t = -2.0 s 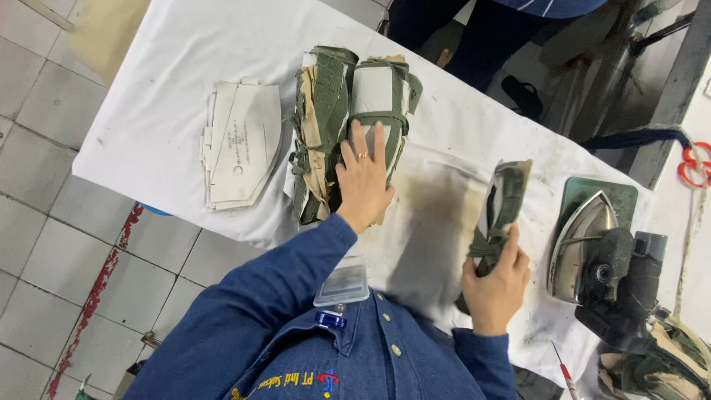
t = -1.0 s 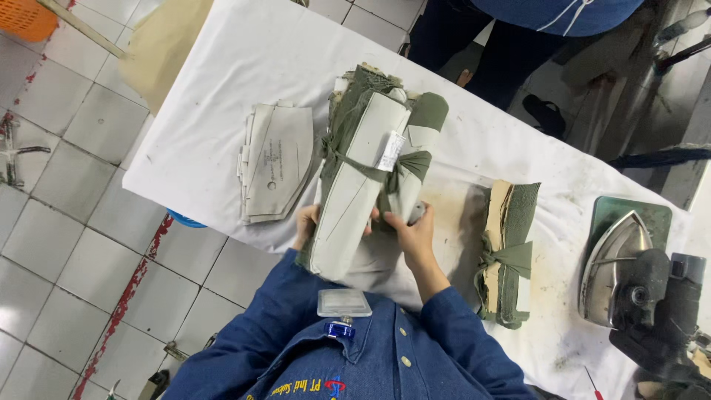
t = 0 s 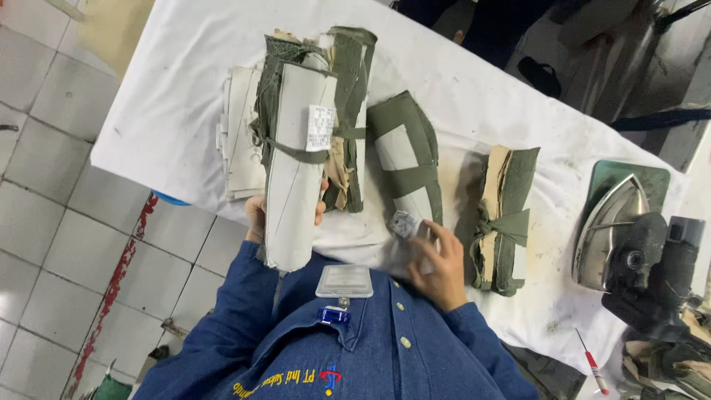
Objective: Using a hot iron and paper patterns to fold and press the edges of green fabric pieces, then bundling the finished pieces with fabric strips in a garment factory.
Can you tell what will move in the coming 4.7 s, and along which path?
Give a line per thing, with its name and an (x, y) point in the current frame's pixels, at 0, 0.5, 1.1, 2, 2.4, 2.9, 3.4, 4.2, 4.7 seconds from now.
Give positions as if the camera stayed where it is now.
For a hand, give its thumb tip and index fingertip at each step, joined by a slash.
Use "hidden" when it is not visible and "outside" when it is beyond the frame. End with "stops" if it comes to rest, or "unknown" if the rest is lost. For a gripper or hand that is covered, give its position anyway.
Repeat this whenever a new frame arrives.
slim paper-wrapped green fabric roll: (295, 156) (287, 170) (337, 165) (390, 186) (403, 173) (393, 140) stops
green fabric bundle with wide band and white paper: (408, 167) (409, 168) (406, 158) (429, 142) (442, 148) (439, 153) stops
paper-wrapped green and tan bundle with thin tie: (349, 120) (349, 120) (349, 120) (349, 120) (337, 106) (320, 132) (319, 143) (315, 155) (314, 155)
small white printed label: hidden hidden hidden hidden hidden hidden (324, 203) (322, 224) (295, 225)
left hand: (268, 216)/(326, 190) (268, 226)/(325, 207) (319, 212)/(319, 181) (368, 219)/(380, 204) (366, 141)/(310, 90) (295, 145)/(301, 103) (280, 99)/(344, 76) (282, 150)/(343, 91) (311, 103)/(347, 81)
right hand: (413, 266)/(413, 244) (416, 222)/(424, 217) (395, 202)/(440, 143) (393, 177)/(438, 127) (405, 175)/(448, 143) (414, 167)/(459, 139) (344, 227)/(365, 211) (355, 218)/(351, 216) (312, 233)/(352, 159)

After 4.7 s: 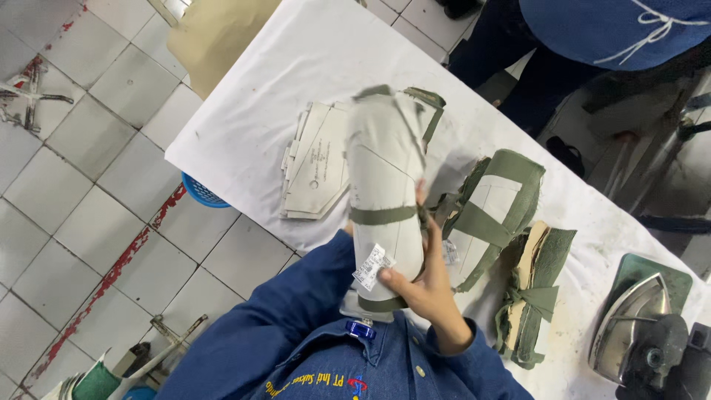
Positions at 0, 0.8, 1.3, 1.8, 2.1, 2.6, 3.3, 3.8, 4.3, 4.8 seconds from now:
green and tan fabric bundle with wide knot: (534, 296) (534, 296) (534, 296) (534, 296) (534, 296) (534, 296) (538, 282) outside outside outside
paper-wrapped green and tan bundle with thin tie: (388, 202) (236, 135) (256, 143) stops
short paper-wrapped green fabric bundle: (424, 114) (424, 114) (394, 141) (392, 148) (407, 162) (426, 193) (400, 204) (480, 209) outside outside
small white printed label: (373, 267) hidden hidden (230, 174) stops
left hand: (396, 158)/(438, 148) (251, 153)/(202, 116) (253, 146)/(229, 132) (340, 171)/(333, 146) (408, 212)/(410, 150) (432, 246)/(392, 190) (395, 205)/(367, 175) (415, 207)/(424, 167) outside outside
right hand: (379, 275)/(422, 214) (377, 245)/(383, 220) (362, 178)/(392, 129) (383, 193)/(408, 184) (394, 226)/(432, 224) (379, 256)/(408, 225) (503, 308)/(569, 292) outside/(547, 377) outside outside

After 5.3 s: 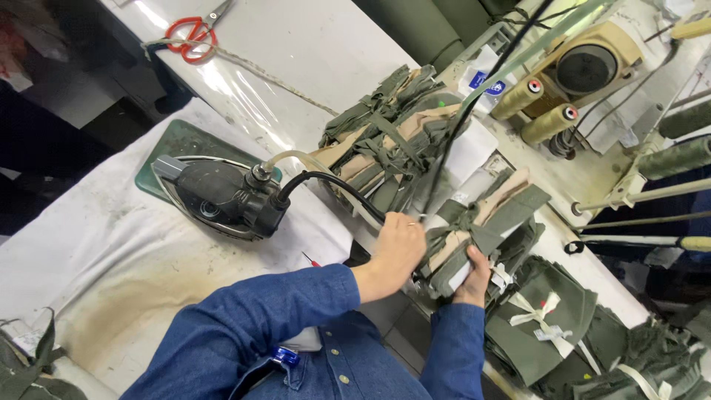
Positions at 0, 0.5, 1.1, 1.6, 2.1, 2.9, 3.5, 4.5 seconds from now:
green and tan fabric bundle with wide knot: (487, 231) (463, 179) (457, 191) (464, 163) hidden hidden hidden hidden
green fabric bundle with wide band and white paper: (31, 367) (31, 367) (31, 367) (31, 367) (31, 367) (21, 390) (34, 374) (103, 353)
left hand: (406, 241)/(405, 240) (427, 211)/(423, 220) (374, 265)/(379, 252) (394, 290)/(392, 289) outside outside outside (80, 394)/outside
right hand: (471, 254)/(463, 243) (454, 225)/(468, 225) (446, 212)/(483, 196) (460, 199)/(465, 190) (360, 191)/(354, 177) outside outside outside/(53, 372)

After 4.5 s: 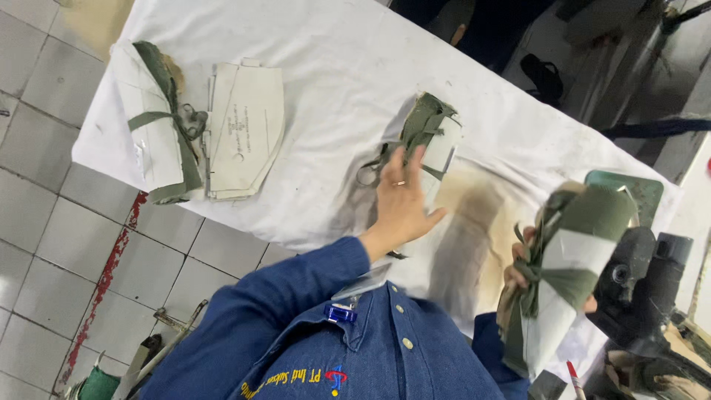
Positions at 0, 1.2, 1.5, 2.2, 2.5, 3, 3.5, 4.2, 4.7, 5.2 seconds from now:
slim paper-wrapped green fabric roll: (420, 172) (404, 229) (324, 172) outside outside (209, 44) hidden hidden hidden hidden
green fabric bundle with wide band and white paper: (564, 278) (585, 299) (534, 265) (351, 102) outside outside outside stops
paper-wrapped green and tan bundle with thin tie: (158, 122) (158, 122) (158, 122) (158, 122) (158, 122) (158, 122) (158, 122) (176, 123) (130, 149) (312, 146)
stack of paper patterns: (244, 130) (244, 130) (244, 130) (244, 130) (244, 130) (244, 130) (244, 130) (264, 123) (269, 138) (493, 209)
small white printed label: (141, 158) (141, 158) hidden hidden hidden hidden hidden (152, 160) (127, 193) (295, 207)
left hand: (444, 216)/(421, 153) (404, 270)/(401, 215) (333, 193)/(302, 134) outside outside outside outside (170, 143)/(172, 138) (139, 165)/(130, 158) (311, 178)/(304, 153)
right hand: (573, 309)/(530, 237) (613, 349)/(559, 249) (556, 300)/(509, 225) (356, 96)/(356, 83) outside outside (262, 130)/(309, 115) (262, 149)/(308, 135) (269, 161)/(301, 139) (511, 231)/(557, 219)

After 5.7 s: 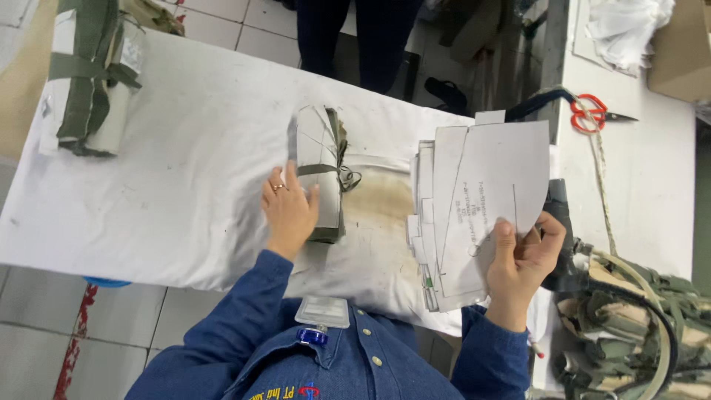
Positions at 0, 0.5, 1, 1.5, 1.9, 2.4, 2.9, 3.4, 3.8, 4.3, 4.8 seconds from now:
paper-wrapped green and tan bundle with thin tie: (319, 174) (288, 136) stops
stack of paper patterns: (480, 213) (385, 241) (301, 239) (310, 221) (308, 215) (215, 196) (52, 196) (166, 166) (453, 281) outside outside
single paper pattern: hidden (499, 180) (386, 169) (383, 189) stops
single paper pattern: hidden hidden hidden hidden hidden hidden (170, 87) (174, 104) stops
small white printed label: (258, 227) (299, 215) hidden hidden hidden hidden hidden hidden hidden hidden hidden
left hand: (322, 193)/(295, 170) (378, 255)/(374, 238) (312, 256)/(306, 238) (322, 244)/(315, 231) (322, 246)/(316, 230) (241, 219)/(237, 210) (86, 231)/(81, 245) (182, 203)/(180, 188) (388, 269)/(390, 249) (452, 299)/(464, 287) (429, 284)/(441, 267)
right hand: (504, 225)/(531, 219) (503, 212)/(508, 200) (393, 219)/(390, 190) (364, 220)/(382, 195) (374, 208)/(391, 204) (284, 162)/(289, 169) (197, 104)/(195, 89) (228, 206)/(238, 165) (462, 348)/(469, 322) outside outside

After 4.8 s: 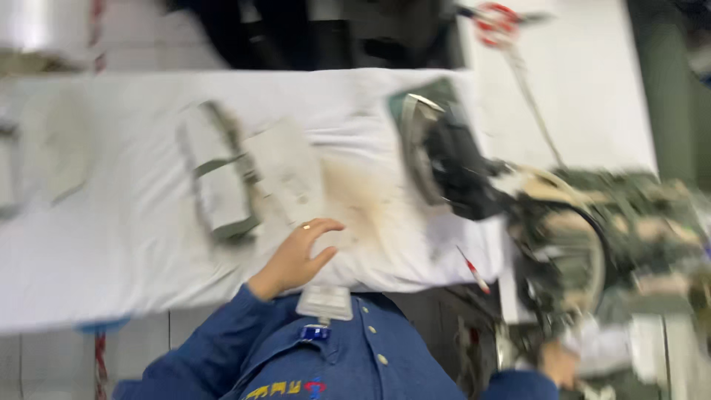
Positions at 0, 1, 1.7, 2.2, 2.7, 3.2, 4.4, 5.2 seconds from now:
paper-wrapped green and tan bundle with thin tie: (220, 170) (206, 171) (254, 197) (263, 207) (238, 211) (230, 209) (248, 211) (255, 214)
small white printed label: hidden hidden (193, 234) (130, 164) (120, 192) stops
left hand: (334, 254)/(345, 235) (204, 195)/(194, 176) (241, 242)/(235, 217) (160, 165)/(175, 176) (210, 212)/(195, 196) (222, 222)/(227, 206) (259, 230)/(257, 213) (265, 222)/(251, 218)
right hand: (563, 347)/(571, 359) (182, 220)/(230, 187) (266, 244)/(282, 208) (266, 254)/(287, 215) (246, 253)/(260, 229) (249, 222)/(245, 214) (316, 207)/(308, 212) (243, 256)/(269, 199)

